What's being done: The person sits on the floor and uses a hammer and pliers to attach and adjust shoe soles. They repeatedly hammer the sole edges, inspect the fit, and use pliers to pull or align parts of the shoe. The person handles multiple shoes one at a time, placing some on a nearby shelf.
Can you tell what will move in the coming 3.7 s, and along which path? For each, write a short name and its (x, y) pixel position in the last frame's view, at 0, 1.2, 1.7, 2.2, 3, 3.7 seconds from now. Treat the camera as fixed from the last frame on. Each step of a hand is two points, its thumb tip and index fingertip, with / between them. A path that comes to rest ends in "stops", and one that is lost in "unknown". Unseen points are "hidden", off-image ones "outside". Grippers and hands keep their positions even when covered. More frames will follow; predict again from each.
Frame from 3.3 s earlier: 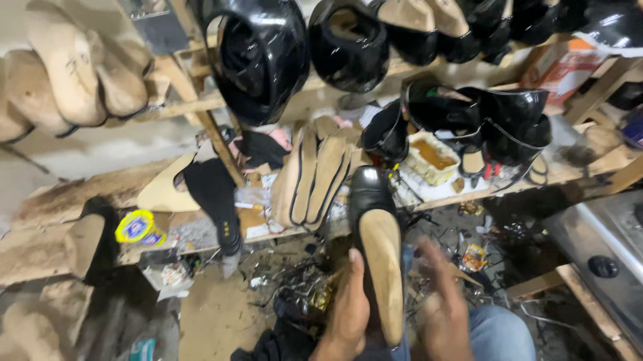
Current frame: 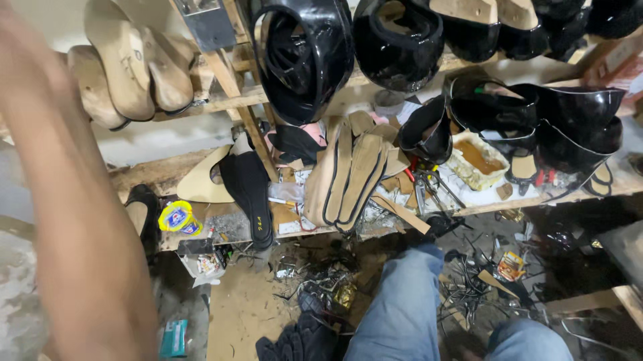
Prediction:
wooden shoe last: hidden outside outside (640, 340) outside outside
left hand: outside (475, 314)/(482, 304) (479, 297)/(491, 295) (535, 321)/(536, 315) (474, 357)/(475, 341) (440, 267)/(437, 245)
right hand: (452, 331)/(454, 320) outside outside outside outside/(604, 342) (529, 350)/(531, 331)

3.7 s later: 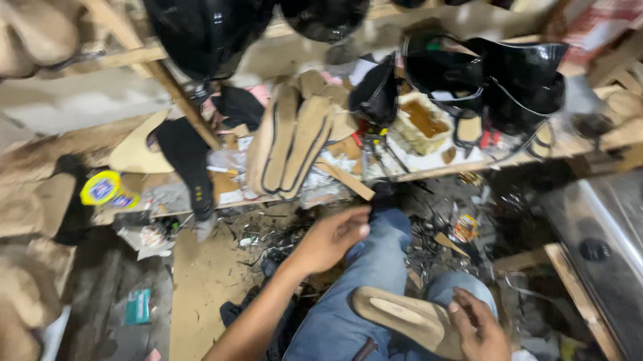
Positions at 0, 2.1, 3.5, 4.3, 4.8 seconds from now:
glossy black shoe upper: hidden outside outside outside (455, 246)
left hand: (365, 231)/(367, 209) (208, 11)/(183, 23) (283, 148)/(280, 131) (300, 229)/(298, 216) (435, 245)/(431, 223)
right hand: (451, 304)/(456, 286) outside outside outside outside/(513, 360)

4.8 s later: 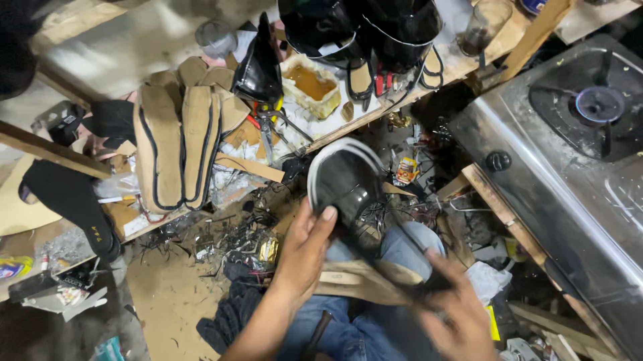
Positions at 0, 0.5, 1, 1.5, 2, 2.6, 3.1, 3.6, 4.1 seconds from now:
wooden shoe last: (360, 282) (360, 282) (347, 280) (350, 285) (353, 286) (351, 288) (348, 288) (353, 290) (354, 332)
glossy black shoe upper: (357, 206) (399, 268) (373, 280) (367, 285) (372, 287) (377, 287) (378, 287) (375, 287) (354, 303)
left hand: (332, 213)/(331, 190) (333, 262)/(345, 227) (291, 286)/(290, 266) (304, 296)/(291, 272) (309, 302)/(297, 274) (305, 296)/(297, 276) (306, 292)/(296, 272) (308, 297)/(297, 276) (291, 346)/(298, 301)
right hand: (413, 305)/(430, 295) (460, 231)/(441, 225) (411, 279)/(402, 274) (414, 282)/(406, 277) (416, 281)/(409, 278) (416, 280)/(419, 279) (416, 281)/(417, 281) (417, 287)/(420, 294) (408, 257)/(408, 245)

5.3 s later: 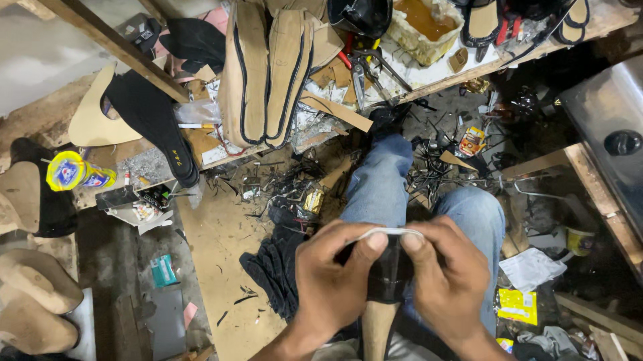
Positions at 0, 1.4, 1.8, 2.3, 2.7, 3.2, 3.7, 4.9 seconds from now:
wooden shoe last: (380, 311) (336, 212) (348, 198) (337, 175) (388, 182) (411, 254) (387, 235) (351, 199)
glossy black shoe upper: (388, 271) (330, 202) (350, 182) (339, 163) (391, 175) (457, 300) (416, 253) (355, 187)
metal lasting pincers: (384, 75) (384, 75) (378, 68) (383, 70) (489, 170) (512, 322) (447, 266) (365, 69)
left hand: (379, 237)/(377, 232) (363, 236)/(334, 189) (344, 180)/(344, 160) (331, 154)/(324, 133) (398, 188)/(387, 155) (469, 302)/(483, 277) (428, 262)/(426, 228) (344, 186)/(320, 161)
right hand: (410, 235)/(408, 231) (341, 258)/(344, 183) (364, 73)/(373, 51) (371, 55)/(376, 49) (471, 192)/(469, 172) (524, 351)/outside (464, 300)/(473, 283) (353, 73)/(355, 35)

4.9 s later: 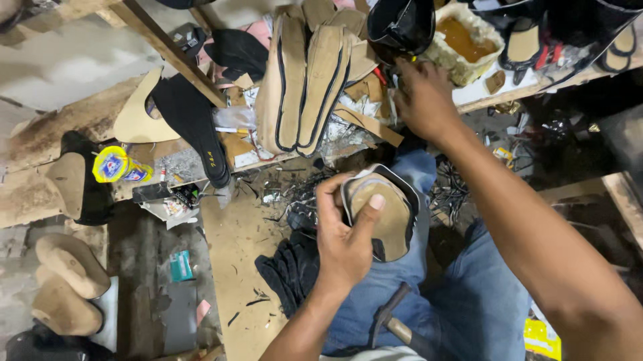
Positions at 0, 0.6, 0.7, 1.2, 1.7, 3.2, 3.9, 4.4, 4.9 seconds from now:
wooden shoe last: (382, 213) (453, 262) (451, 264) (441, 261) (365, 242) (381, 234) (386, 238) stops
glossy black shoe upper: (387, 201) (455, 286) (453, 288) (485, 273) (403, 239) (417, 231) (423, 231) stops
metal lasting pincers: (399, 85) (413, 93) stops
left hand: (376, 199)/(353, 173) (547, 340)/(577, 307) (550, 359)/(581, 320) (376, 253)/(373, 227) (321, 249)/(310, 231) (326, 241)/(322, 219) (348, 254)/(330, 222) stops
right hand: (389, 89)/(394, 53) (586, 334)/(586, 309) (578, 343)/(581, 316) (545, 296)/(549, 268) (447, 239)/(437, 229) (462, 236)/(466, 223) (475, 233)/(469, 231) stops

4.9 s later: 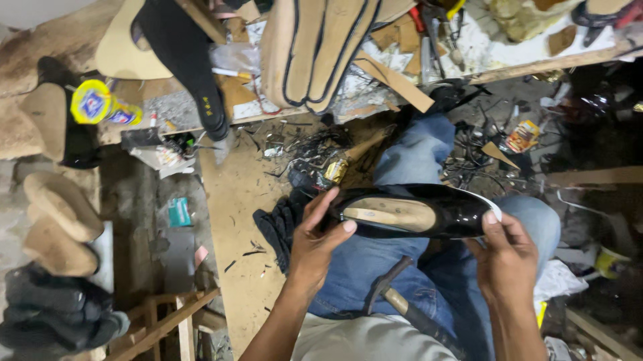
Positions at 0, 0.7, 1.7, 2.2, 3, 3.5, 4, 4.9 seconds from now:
wooden shoe last: (396, 214) (398, 214) (397, 214) (397, 216) (385, 193) (390, 197) (395, 186) (455, 211)
glossy black shoe upper: (437, 212) (440, 213) (439, 214) (451, 220) (440, 212) (395, 183) (400, 170) (462, 202)
metal lasting pincers: (452, 45) (452, 45) (452, 45) (452, 45) (452, 45) (452, 45) (435, 25) (530, 242)
left hand: (352, 227)/(338, 191) (353, 221)/(339, 186) (348, 214)/(340, 187) (347, 216)/(340, 187) (440, 225)/(435, 178) (383, 175)/(386, 145) (388, 161)/(387, 133) (463, 214)/(463, 171)
right hand: (494, 216)/(487, 215) (493, 220)/(487, 217) (493, 221)/(486, 216) (512, 230)/(503, 226) (518, 252)/(552, 185) (473, 82)/(479, 48) (420, 33)/outside (535, 277)/(508, 251)

